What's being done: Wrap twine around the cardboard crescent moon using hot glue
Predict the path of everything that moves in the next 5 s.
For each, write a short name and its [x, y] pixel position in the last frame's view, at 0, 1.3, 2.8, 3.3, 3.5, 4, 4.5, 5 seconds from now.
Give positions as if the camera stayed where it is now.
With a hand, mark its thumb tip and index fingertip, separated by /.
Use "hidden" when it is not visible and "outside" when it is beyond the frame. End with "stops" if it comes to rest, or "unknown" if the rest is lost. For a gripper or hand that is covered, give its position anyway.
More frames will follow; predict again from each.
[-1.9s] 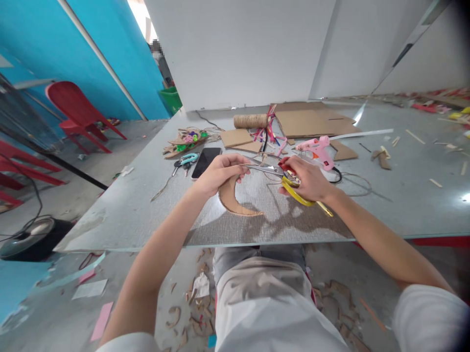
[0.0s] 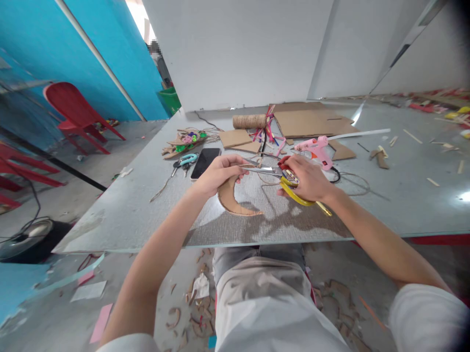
cardboard crescent moon: [227, 199] [229, 194] [238, 198] [237, 199] [236, 200] [239, 201] [237, 200] [234, 202]
left hand: [245, 173]/[248, 167] [249, 168]/[249, 166] stops

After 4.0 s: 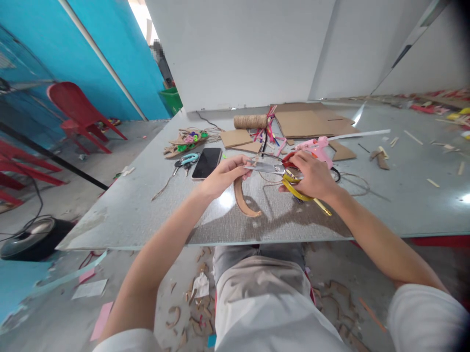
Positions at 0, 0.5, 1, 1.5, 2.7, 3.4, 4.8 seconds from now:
cardboard crescent moon: [240, 199] [238, 199] [235, 201] [234, 202] [238, 183] stops
left hand: [254, 166]/[250, 170] [250, 163]/[246, 167] [252, 166]/[247, 170] [253, 169]/[248, 172] [244, 156]/[239, 158] [244, 155]/[238, 158] [239, 157]/[239, 159]

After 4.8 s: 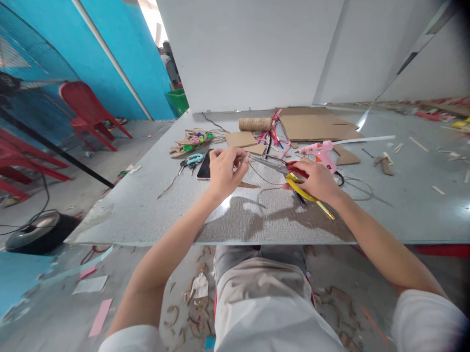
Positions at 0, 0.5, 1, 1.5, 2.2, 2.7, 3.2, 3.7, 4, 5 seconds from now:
cardboard crescent moon: [242, 184] [240, 188] [241, 188] [244, 183] [243, 192] [240, 190] [241, 194] [244, 196] [243, 197] [250, 188]
red and yellow handled scissors: [289, 173] [288, 173] [289, 174] [289, 175] [289, 182] [317, 154] [290, 168] [292, 168] [289, 171] [289, 170]
left hand: [245, 159]/[245, 160] [246, 160]/[246, 163] [246, 161]/[246, 164] [248, 160]/[248, 162] [252, 161]/[247, 165] [249, 155]/[243, 161] [247, 162]/[248, 167] [248, 166]/[250, 171] [250, 169]/[250, 168] [255, 166]/[257, 165]
right hand: [281, 184]/[287, 172] [282, 183]/[287, 170] [283, 185]/[288, 174] [283, 191]/[285, 176] [285, 193]/[291, 191] [308, 163]/[292, 164] [280, 179]/[285, 176] [283, 177]/[291, 174] [281, 180]/[289, 174] [286, 179]/[295, 164]

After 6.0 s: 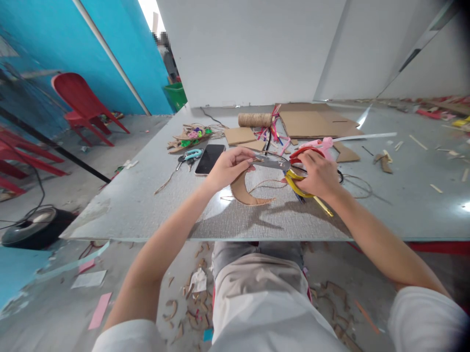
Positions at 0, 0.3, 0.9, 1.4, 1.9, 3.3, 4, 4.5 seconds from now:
cardboard crescent moon: [240, 193] [240, 193] [238, 194] [239, 195] [237, 190] [234, 188] [248, 172] [249, 175]
left hand: [257, 161]/[254, 158] [256, 161]/[253, 158] [256, 161]/[254, 158] [257, 161]/[254, 157] [252, 157]/[251, 154] [250, 155]/[247, 154] [245, 144]/[244, 143] [249, 147]/[247, 145]

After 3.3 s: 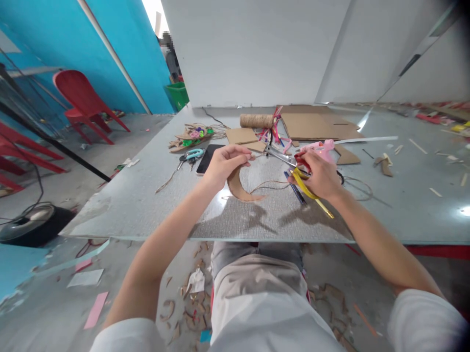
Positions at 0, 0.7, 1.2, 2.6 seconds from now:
cardboard crescent moon: [236, 188] [250, 173] [251, 175] [251, 180]
left hand: [253, 156]/[250, 154] [248, 145]/[247, 143] [252, 147]/[250, 146] [253, 149]/[252, 148]

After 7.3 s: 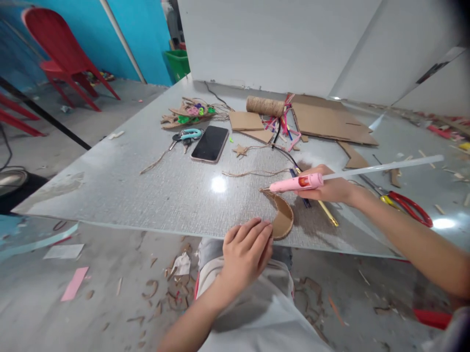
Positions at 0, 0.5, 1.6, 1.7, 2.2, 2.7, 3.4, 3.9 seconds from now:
pink hot glue gun: [303, 183] [301, 183] [305, 182] [306, 182] [303, 182] [304, 180] [306, 177] [280, 166]
right hand: [298, 191]/[305, 194] [298, 191]/[304, 194] [303, 191]/[291, 193] [304, 191]/[288, 191] [301, 190]/[293, 195] unknown

